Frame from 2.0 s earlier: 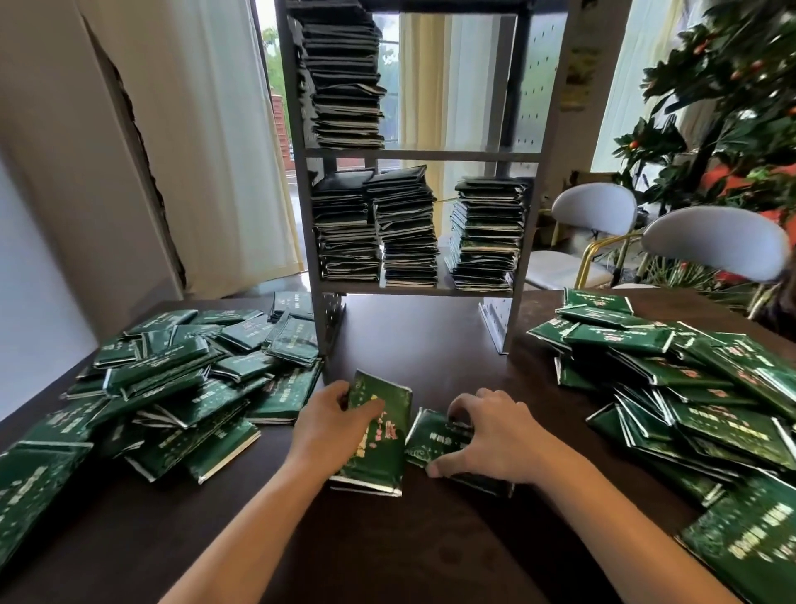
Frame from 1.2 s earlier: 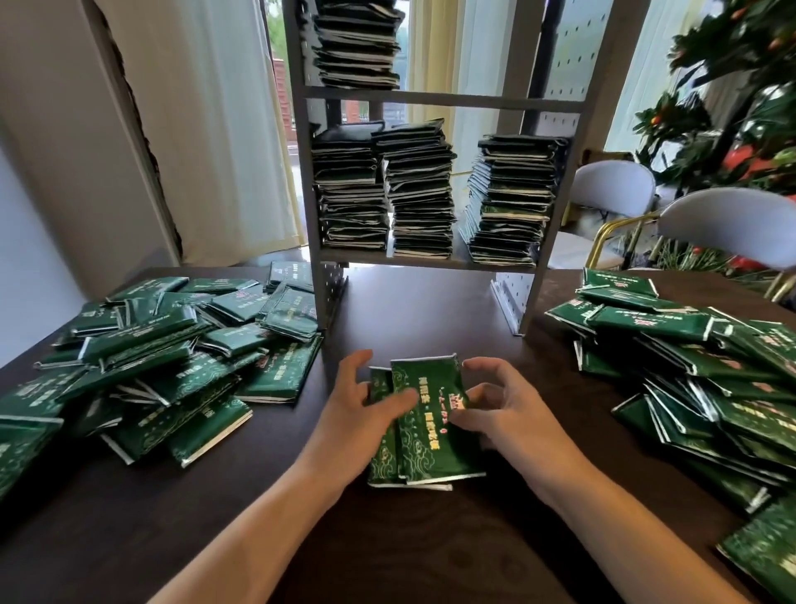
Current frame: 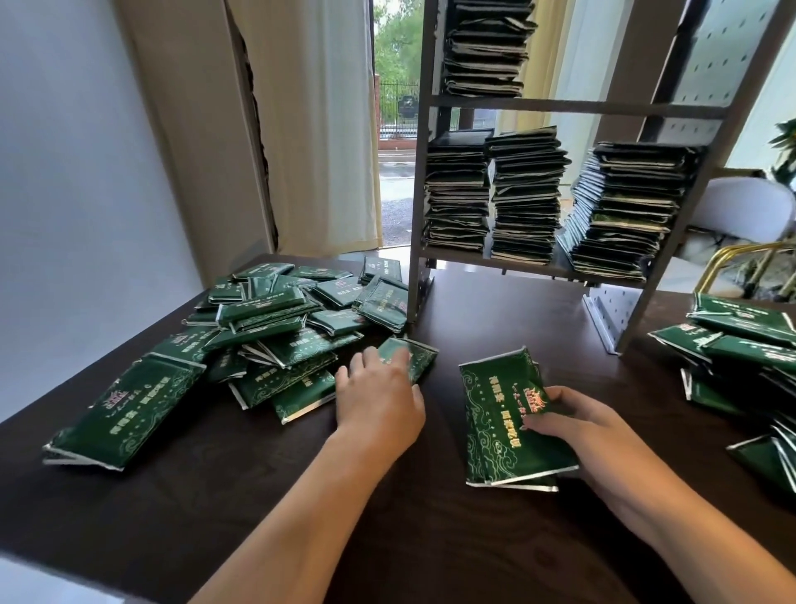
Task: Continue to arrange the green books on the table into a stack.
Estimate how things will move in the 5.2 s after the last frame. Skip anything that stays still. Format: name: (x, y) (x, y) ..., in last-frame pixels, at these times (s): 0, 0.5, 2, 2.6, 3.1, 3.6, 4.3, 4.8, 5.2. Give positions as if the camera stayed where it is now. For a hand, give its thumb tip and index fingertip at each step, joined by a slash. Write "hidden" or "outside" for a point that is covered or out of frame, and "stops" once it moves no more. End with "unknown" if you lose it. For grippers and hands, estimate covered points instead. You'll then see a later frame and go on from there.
green book: (398, 364) (430, 373) (505, 429) (518, 436) (516, 436) (523, 391) hidden hidden hidden
green book: (306, 396) (306, 396) (290, 399) (405, 430) (419, 399) (485, 431) (505, 426) (512, 416) (507, 412)
green book: (281, 380) (281, 380) (281, 380) (354, 398) (343, 393) stops
left hand: (413, 379)/(402, 343) (417, 392)/(421, 344) (370, 386)/(356, 365) (436, 442)/(430, 402) (425, 402)/(419, 383) (473, 375)/(481, 371) (470, 384)/(461, 409) (486, 401)/(473, 421) (490, 407)/(456, 373)
right hand: (521, 424)/(515, 409) (527, 417)/(518, 398) (501, 419)/(501, 419) (516, 431)/(503, 424) (519, 426)/(502, 424) (490, 469)/(481, 408) (510, 414)/(495, 409) (517, 402)/(502, 394) (515, 413)/(506, 389)

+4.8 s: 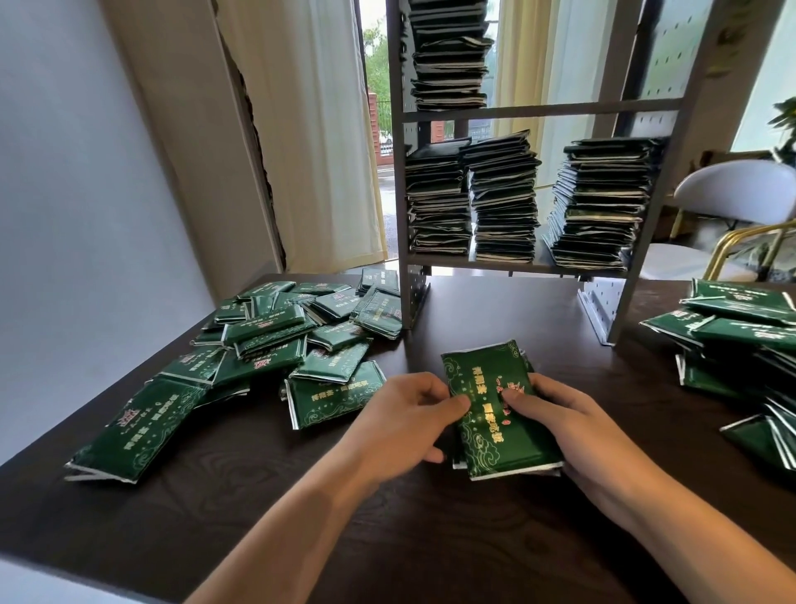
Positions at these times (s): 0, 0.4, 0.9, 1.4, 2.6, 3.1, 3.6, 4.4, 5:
green book stack: (500, 421) (502, 413) (508, 392) (486, 412) (491, 437) (490, 433) (492, 444) (493, 431) (494, 433)
green book: (500, 410) (497, 406) (500, 398) (481, 416) (487, 430) (486, 422) hidden hidden hidden
green book: (333, 396) (333, 396) (333, 396) (333, 396) (394, 403) (418, 378) (490, 399) (494, 418) (495, 419)
green book: (331, 362) (331, 362) (331, 362) (331, 362) (360, 373) (355, 374) (350, 374) (366, 373) (384, 393)
left hand: (471, 395)/(460, 415) (474, 400)/(444, 372) (479, 410)/(479, 364) (472, 440)/(483, 406) (405, 419)/(407, 383) (407, 382)/(422, 368) (425, 392)/(460, 381) (387, 395)/(376, 367) (395, 421)/(396, 358)
right hand: (501, 394)/(487, 388) (500, 405)/(491, 383) (501, 420)/(530, 319) (492, 431)/(483, 373) (489, 428)/(496, 371) (493, 425)/(498, 372) (495, 412)/(491, 367) (493, 408)/(490, 377) (491, 408)/(489, 376)

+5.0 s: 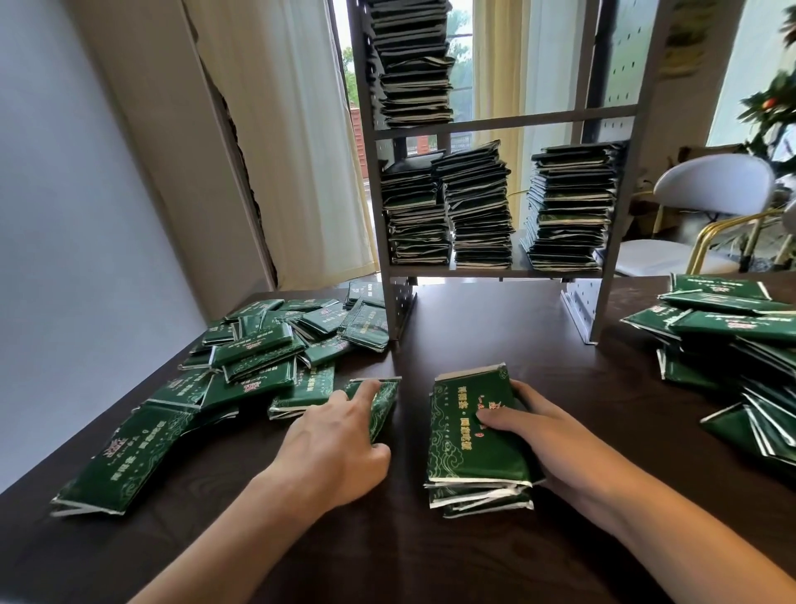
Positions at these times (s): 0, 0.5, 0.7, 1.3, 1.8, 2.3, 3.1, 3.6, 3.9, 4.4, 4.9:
green book stack: (480, 440) (479, 442) (478, 441) (476, 443) (482, 458) (478, 452) (471, 438) (471, 441) (470, 440) (473, 440) (472, 418)
green book: (478, 426) (477, 428) (475, 428) (473, 428) (490, 449) hidden hidden hidden hidden hidden hidden
green book: (371, 406) (378, 398) (385, 389) (393, 359) (440, 403) (450, 410) (465, 418) (462, 426) (462, 425) (463, 422) (467, 419)
left hand: (382, 434)/(381, 371) (379, 409)/(384, 369) (379, 401)/(393, 348) (363, 368)/(381, 341) (434, 396)/(414, 363) (455, 412)/(420, 384) (431, 394)/(420, 385) (449, 415)/(433, 397) (444, 419)/(432, 400) (448, 417)/(427, 394) (463, 427)/(443, 366)
right hand: (475, 415)/(473, 383) (475, 417)/(472, 387) (473, 418)/(472, 387) (474, 418)/(472, 387) (476, 415)/(474, 383) (481, 402)/(474, 379) (483, 400)/(474, 381) (478, 399)/(472, 377) (478, 399)/(472, 377) (478, 397)/(469, 384) (485, 417)/(476, 360)

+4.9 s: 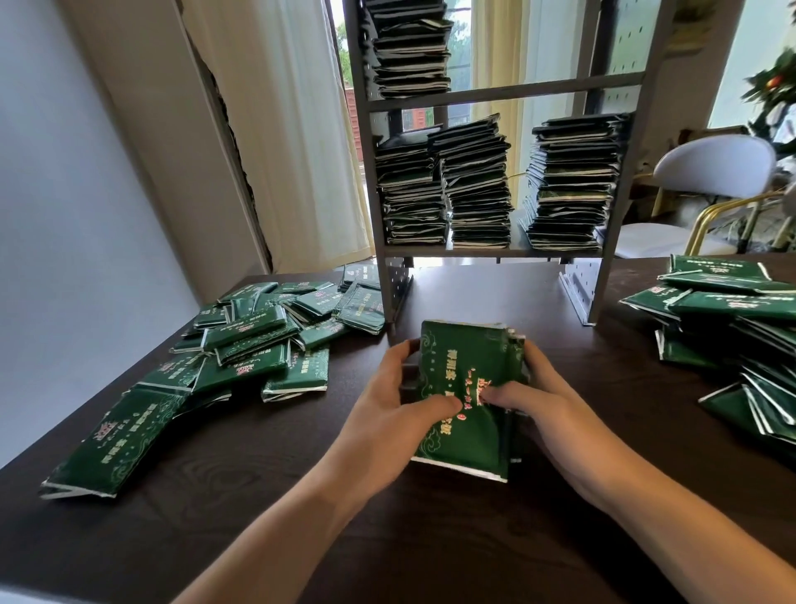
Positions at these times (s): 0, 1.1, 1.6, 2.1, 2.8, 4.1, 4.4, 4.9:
green book stack: (469, 399) (479, 418) (480, 417) (483, 413) (480, 409) (499, 396) (495, 377) (481, 391)
green book: (464, 400) (479, 412) (480, 411) (483, 405) (481, 404) hidden hidden hidden
green book: (297, 371) (310, 366) (382, 390) (406, 438) (403, 367) (471, 393) (478, 381) (482, 399)
left hand: (460, 408)/(440, 346) (320, 391)/(332, 354) (394, 416)/(378, 376) (419, 457)/(404, 387) (419, 320)/(426, 314) (473, 379)/(472, 368) (481, 371)/(462, 339) (480, 392)/(462, 342)
right hand: (482, 398)/(473, 340) (469, 408)/(472, 367) (470, 404)/(474, 365) (473, 399)/(478, 360) (473, 398)/(480, 351) (481, 386)/(485, 333) (498, 386)/(516, 292) (495, 424)/(470, 335)

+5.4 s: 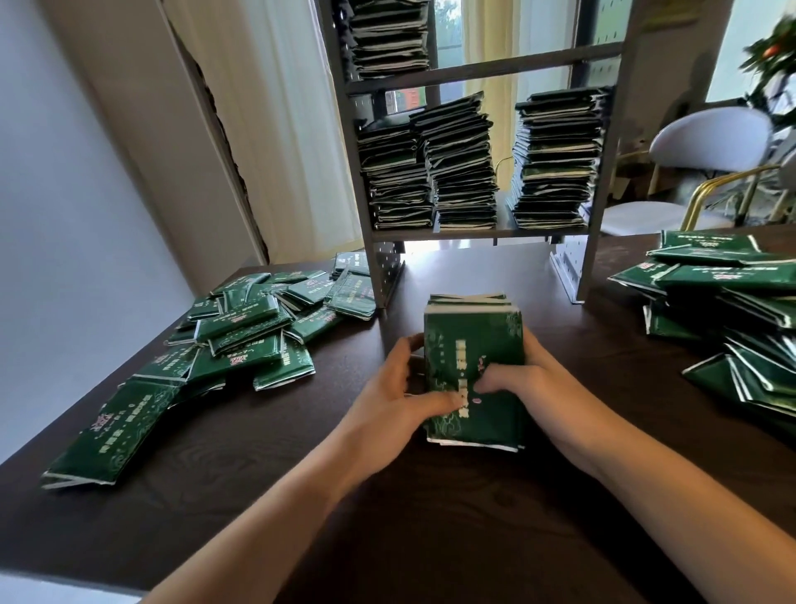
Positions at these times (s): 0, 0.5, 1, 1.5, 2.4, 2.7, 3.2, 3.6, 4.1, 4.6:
green book stack: (473, 372) (468, 393) (468, 393) (469, 407) (386, 395) (307, 412) (305, 413) (311, 418) (300, 415) (301, 426)
green book: (284, 364) (291, 361) (361, 404) (444, 366) (354, 386) (261, 407) (253, 409) (270, 412) (268, 410) hidden
green book: (114, 430) (114, 430) (114, 430) (114, 430) (114, 430) (129, 421) (159, 412) (227, 353) (255, 307) (278, 385)
left hand: (458, 397)/(449, 343) (338, 380)/(324, 365) (387, 407)/(356, 362) (443, 350)/(407, 323) (335, 337)/(348, 332) (165, 412)/(139, 378) (169, 423)/(135, 352) (193, 396)/(211, 315) (196, 313)/(206, 275) (245, 354)/(292, 331)
right hand: (472, 389)/(462, 331) (466, 383)/(458, 360) (464, 380)/(459, 355) (462, 378)/(460, 343) (379, 383)/(376, 366) (298, 400)/(301, 381) (294, 398)/(298, 387) (299, 395)/(306, 379) (298, 394)/(306, 363) (306, 386)/(301, 361)

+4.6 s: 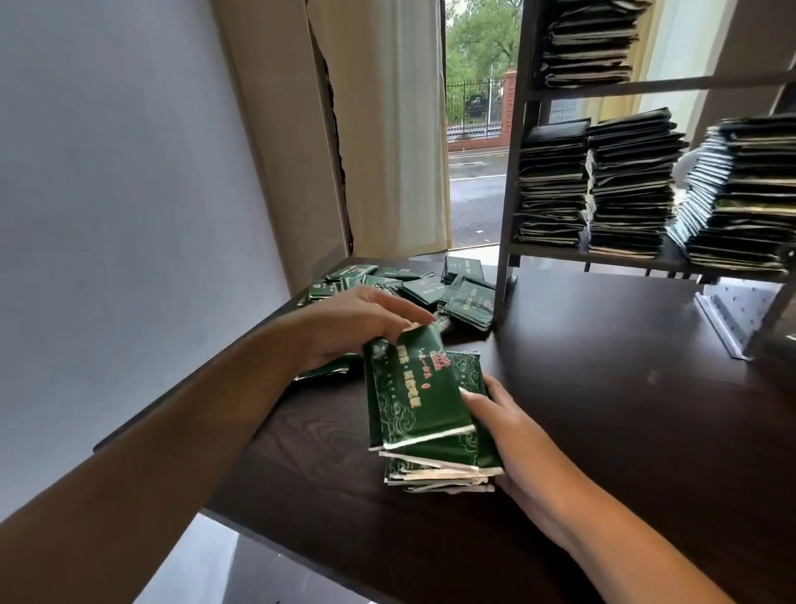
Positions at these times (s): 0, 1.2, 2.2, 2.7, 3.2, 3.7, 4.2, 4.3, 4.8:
green book stack: (438, 430) (436, 422) (448, 417) (447, 410) (451, 405) (465, 407) (459, 432) stops
green book: (419, 384) (437, 409) hidden hidden hidden hidden hidden hidden hidden
green book: hidden (327, 423) (442, 387) (445, 434) (449, 431) (465, 396) (459, 418) stops
green book: hidden hidden (281, 416) (281, 416) (281, 416) (284, 411) (286, 407) (293, 409) (355, 350)
left hand: (397, 348)/(435, 333) (336, 451)/(315, 359) (458, 395)/(434, 365) (440, 488)/(430, 378) (438, 478)/(434, 402) (452, 393)/(455, 389) (315, 409)/(290, 372) (318, 416)/(303, 368) (348, 369)/(346, 334)
right hand: (450, 391)/(441, 364) (439, 407)/(452, 362) (466, 367)/(466, 348) (470, 465)/(464, 348) (452, 452)/(507, 313) (472, 384)/(497, 331) (458, 402)/(481, 333) (461, 401)/(486, 333) (464, 406)/(481, 375)

